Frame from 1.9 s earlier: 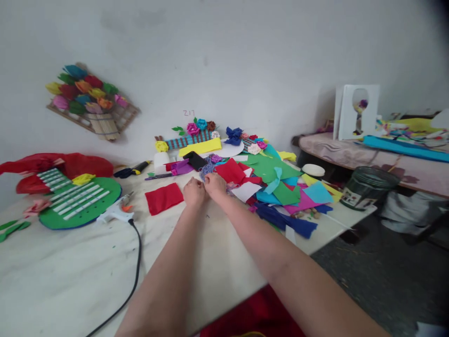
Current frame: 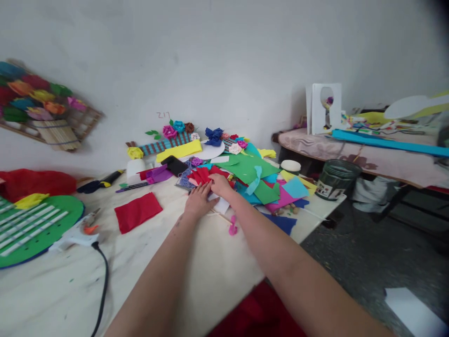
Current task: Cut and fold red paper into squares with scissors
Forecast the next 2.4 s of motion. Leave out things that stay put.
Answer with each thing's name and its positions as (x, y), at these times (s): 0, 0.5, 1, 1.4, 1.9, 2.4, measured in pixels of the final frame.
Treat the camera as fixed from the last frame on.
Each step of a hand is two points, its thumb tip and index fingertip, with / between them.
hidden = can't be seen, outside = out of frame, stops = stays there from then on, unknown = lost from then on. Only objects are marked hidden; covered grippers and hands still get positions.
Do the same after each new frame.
white paper piece: (222, 205) (210, 192) (206, 182) (208, 188) (210, 195) (210, 195)
left hand: (216, 198)/(211, 183) (207, 195)/(210, 181) (211, 196)/(209, 185) (223, 190)/(223, 191) (243, 205)/(246, 197) (233, 191)/(238, 188)
right hand: (211, 181)/(209, 176) (214, 184)/(216, 185) (209, 179)/(208, 175) unknown

